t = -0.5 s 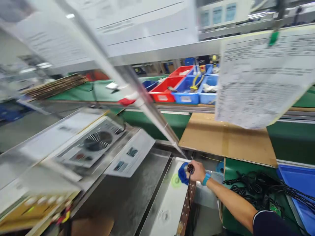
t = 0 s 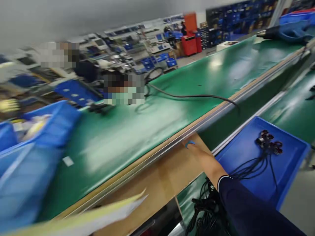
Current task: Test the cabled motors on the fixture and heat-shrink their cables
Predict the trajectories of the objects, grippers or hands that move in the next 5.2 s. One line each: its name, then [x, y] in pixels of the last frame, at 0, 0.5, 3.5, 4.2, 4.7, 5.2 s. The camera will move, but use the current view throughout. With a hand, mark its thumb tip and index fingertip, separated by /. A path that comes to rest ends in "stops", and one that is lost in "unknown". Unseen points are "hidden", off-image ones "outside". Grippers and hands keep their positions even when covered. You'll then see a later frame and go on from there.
small motor with black cable: [169, 188] [186, 134] hidden hidden hidden hidden
small motor with black cable: hidden [272, 177] outside outside outside outside

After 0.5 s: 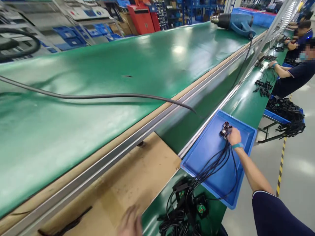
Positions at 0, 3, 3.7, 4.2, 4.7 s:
small motor with black cable: [235, 167] outside outside outside outside
left hand: [147, 213]/[149, 206] outside outside outside outside

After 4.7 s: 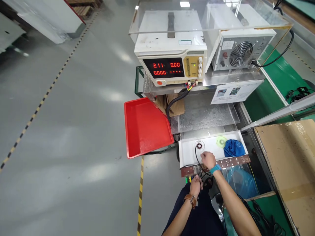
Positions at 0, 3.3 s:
small motor with black cable: [199, 164] outside
left hand: [197, 173]/[201, 181] outside

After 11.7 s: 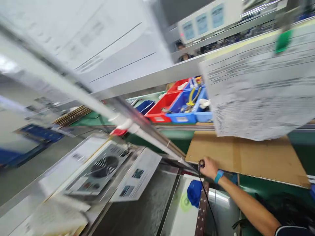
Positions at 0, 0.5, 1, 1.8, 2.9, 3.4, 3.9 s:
small motor with black cable: [202, 177] [212, 157] [221, 140] stops

